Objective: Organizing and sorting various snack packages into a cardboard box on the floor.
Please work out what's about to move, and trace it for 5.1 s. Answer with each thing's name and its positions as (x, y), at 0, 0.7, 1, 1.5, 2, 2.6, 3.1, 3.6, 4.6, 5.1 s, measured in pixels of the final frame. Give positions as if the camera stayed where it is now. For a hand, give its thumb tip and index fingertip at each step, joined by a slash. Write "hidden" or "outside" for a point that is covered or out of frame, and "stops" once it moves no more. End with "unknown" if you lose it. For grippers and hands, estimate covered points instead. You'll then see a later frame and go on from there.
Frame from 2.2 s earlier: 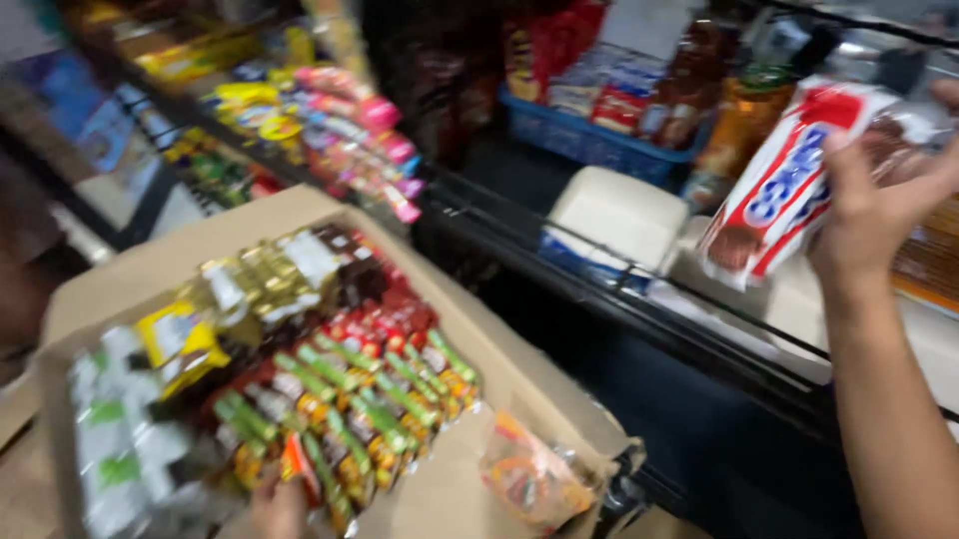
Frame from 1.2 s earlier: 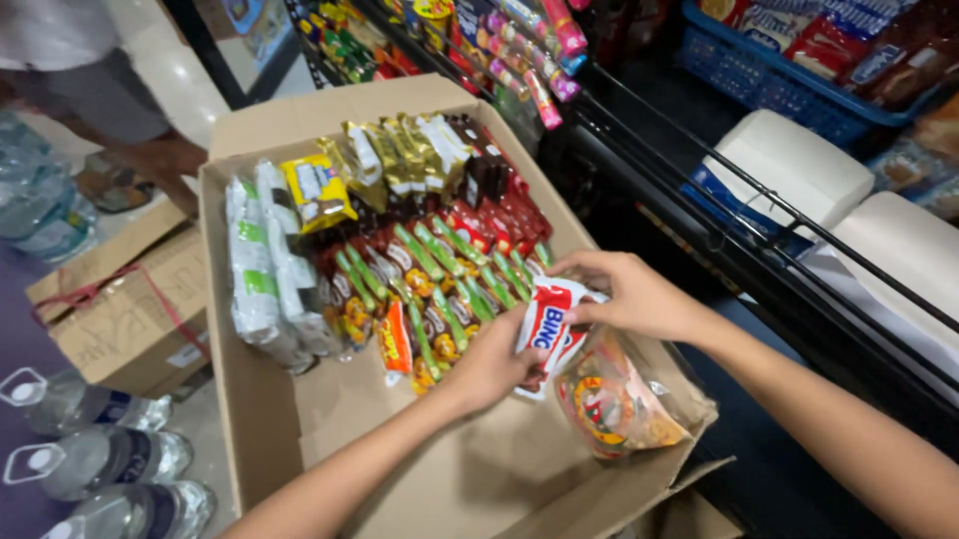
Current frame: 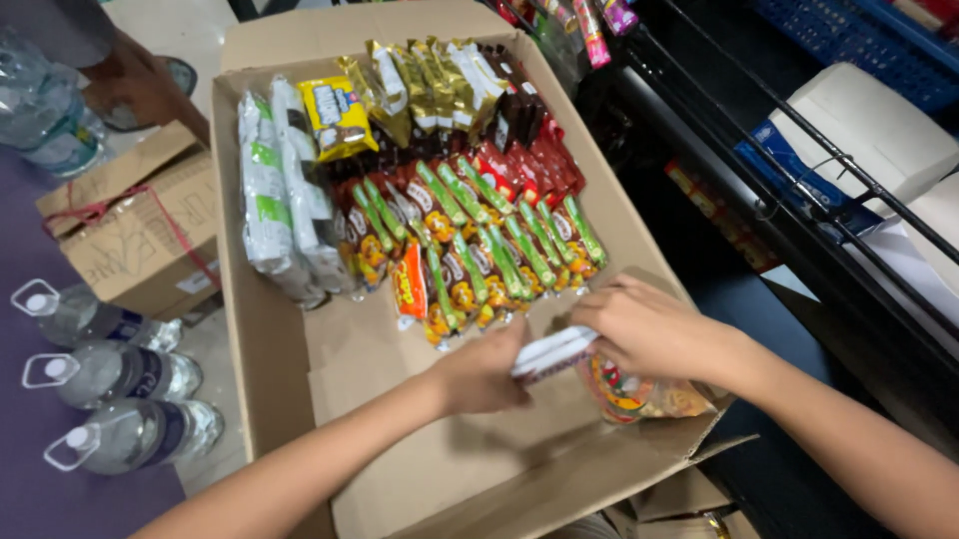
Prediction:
red and white Bingo snack packs: (553, 353) (564, 301) (567, 299) (564, 296) (521, 308) (530, 300) (559, 288) (573, 277) (566, 283) (552, 289)
clear snack bag with round orange label: (637, 389) (637, 389) (637, 389) (625, 373) (628, 337) (349, 309) (328, 306) (323, 314) (308, 307) (331, 300)
left hand: (526, 395)/(528, 348) (553, 340)/(563, 303) (550, 328)/(557, 302) (542, 330)/(557, 303) (538, 354)/(551, 320) (551, 350)/(564, 316) (550, 353)/(566, 324) (556, 338)/(563, 314) (504, 361)/(503, 340) (527, 339)/(522, 319)
right hand: (594, 348)/(586, 335) (587, 301)/(587, 272) (625, 356)/(626, 291) (651, 351)/(626, 273) (679, 298)/(616, 256) (325, 276)/(302, 274) (346, 309)/(299, 238) (319, 282)/(274, 276) (297, 296)/(254, 248) (311, 330)/(259, 284)

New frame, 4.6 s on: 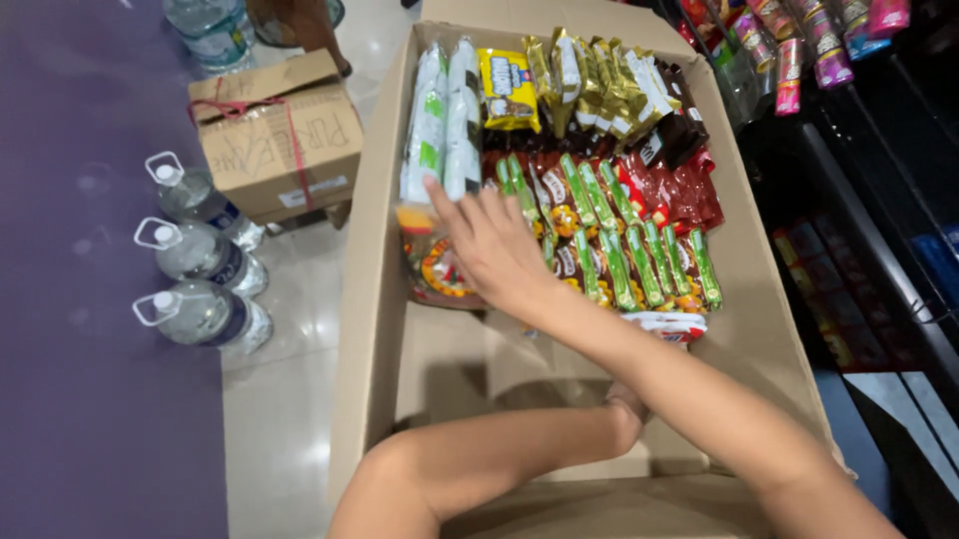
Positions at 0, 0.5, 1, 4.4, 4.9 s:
red and white Bingo snack packs: (659, 325) (645, 326) (653, 323) (640, 345) (644, 350)
left hand: (569, 378)/(574, 358) (603, 365)/(603, 344) (611, 367)/(608, 346) unknown
right hand: (447, 251)/(433, 195) (433, 285)/(411, 228) (461, 292)/(434, 226) outside outside

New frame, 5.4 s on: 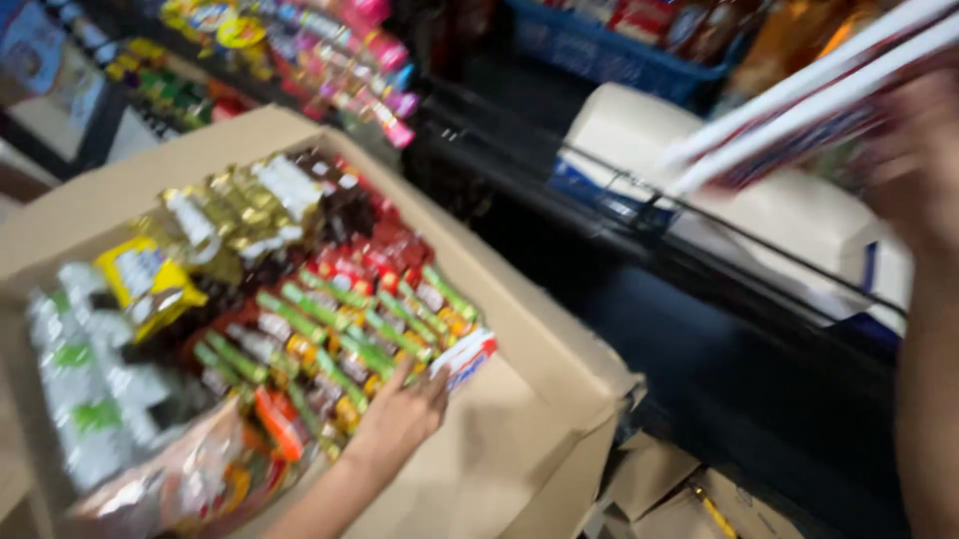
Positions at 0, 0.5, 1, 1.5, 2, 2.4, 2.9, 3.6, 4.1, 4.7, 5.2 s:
red and white Bingo snack packs: (462, 361) (453, 365) (445, 370) (434, 375) (428, 383) (429, 394) (466, 378) (469, 389) (452, 373) (438, 344) (424, 384)
red and white Bingo snack packs: (727, 233) (494, 355) (475, 379) (479, 409) (510, 440) (505, 443) (481, 470) (456, 487) stops
left hand: (424, 408)/(436, 382) (449, 373)/(463, 344) (471, 403)/(471, 371) (443, 438)/(439, 438) (468, 483)/(477, 469) (467, 477)/(474, 460) (460, 488)/(459, 471) (427, 394)/(438, 403) (434, 403)/(428, 375) (390, 370)/(409, 345) (436, 393)/(431, 368)

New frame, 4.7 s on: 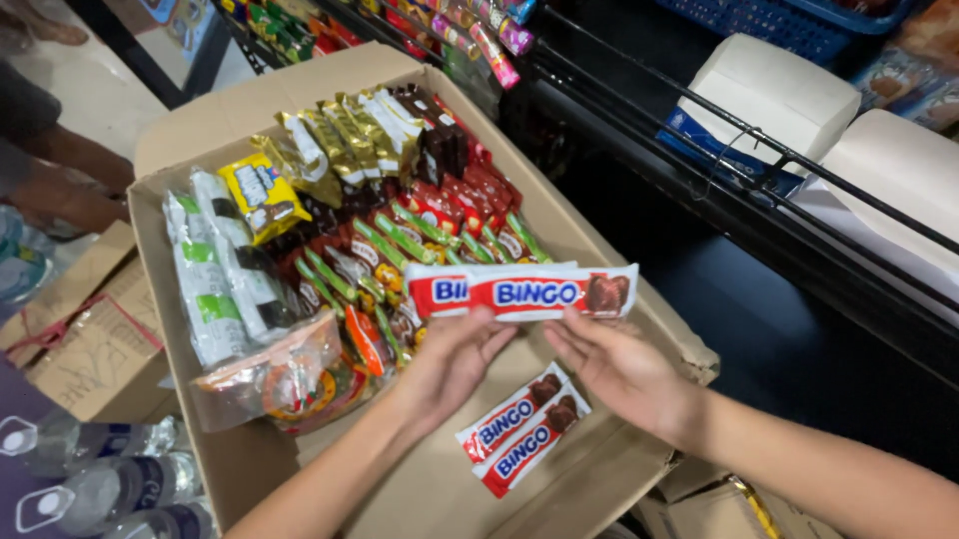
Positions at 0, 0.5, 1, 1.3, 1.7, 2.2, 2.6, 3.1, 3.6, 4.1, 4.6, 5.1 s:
red and white Bingo snack packs: (521, 292) (507, 327) (499, 351) (495, 345) (489, 343) (491, 344) (503, 324) (518, 322) (506, 329) stops
red and white Bingo snack packs: (523, 430) (523, 430) (523, 430) (523, 430) (523, 430) (523, 430) (523, 430) (529, 422) (509, 357) (506, 352) (509, 351) (515, 346)
left hand: (476, 309)/(493, 288) (515, 339)/(508, 316) (464, 309)/(443, 284) (483, 381)/(483, 376) (478, 394)/(499, 372) (486, 409)/(471, 389) (479, 399)/(480, 371) (490, 407)/(478, 373) (496, 412)/(497, 399) (489, 392)/(484, 401) (478, 395)/(482, 394) (479, 390)/(477, 389)
right hand: (576, 314)/(557, 309) (531, 322)/(523, 281) (535, 329)/(516, 318) (523, 329)/(519, 322) (530, 323)/(523, 316) (529, 320)/(521, 315) (529, 342)/(528, 332) (567, 392)/(556, 379) (548, 331)/(546, 329) (541, 332)/(538, 325) (546, 322)/(527, 309) (550, 324)/(519, 305)

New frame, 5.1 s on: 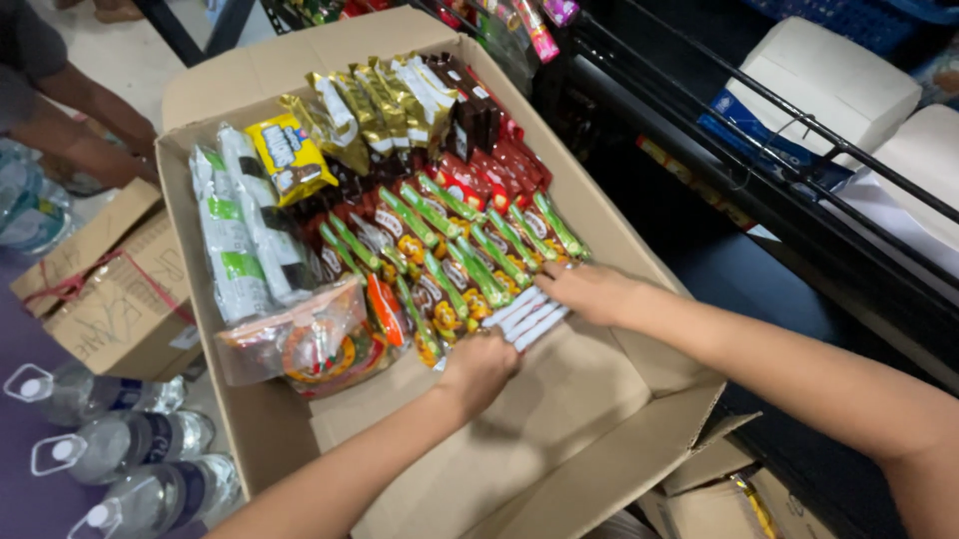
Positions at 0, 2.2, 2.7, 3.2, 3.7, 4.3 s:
red and white Bingo snack packs: hidden outside outside (558, 358) (556, 367) (552, 339)
right hand: (573, 304)/(543, 283) outside outside (587, 359)/(568, 342) (592, 337)/(590, 332) (588, 324)/(577, 315)

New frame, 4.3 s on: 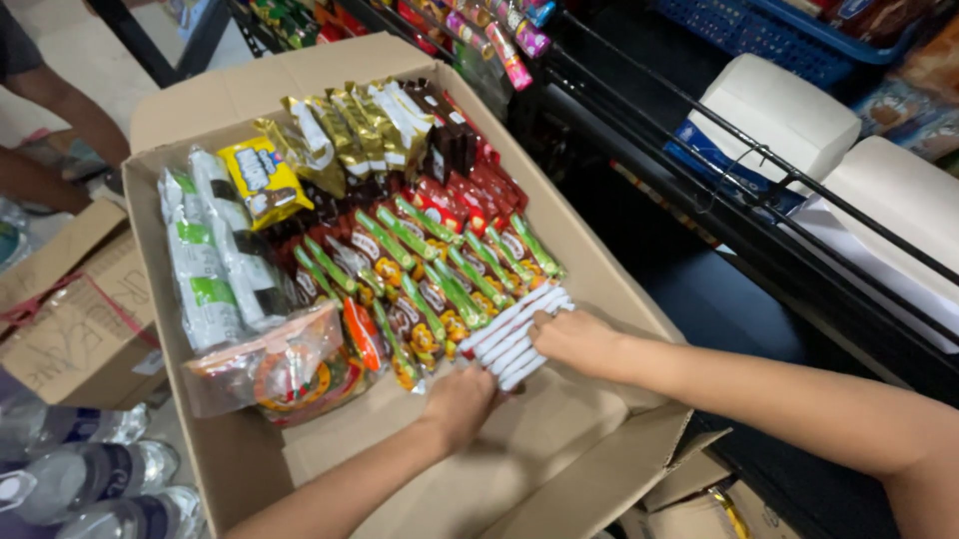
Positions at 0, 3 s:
red and white Bingo snack packs: (524, 359) (565, 336)
right hand: (560, 344)/(548, 335) outside

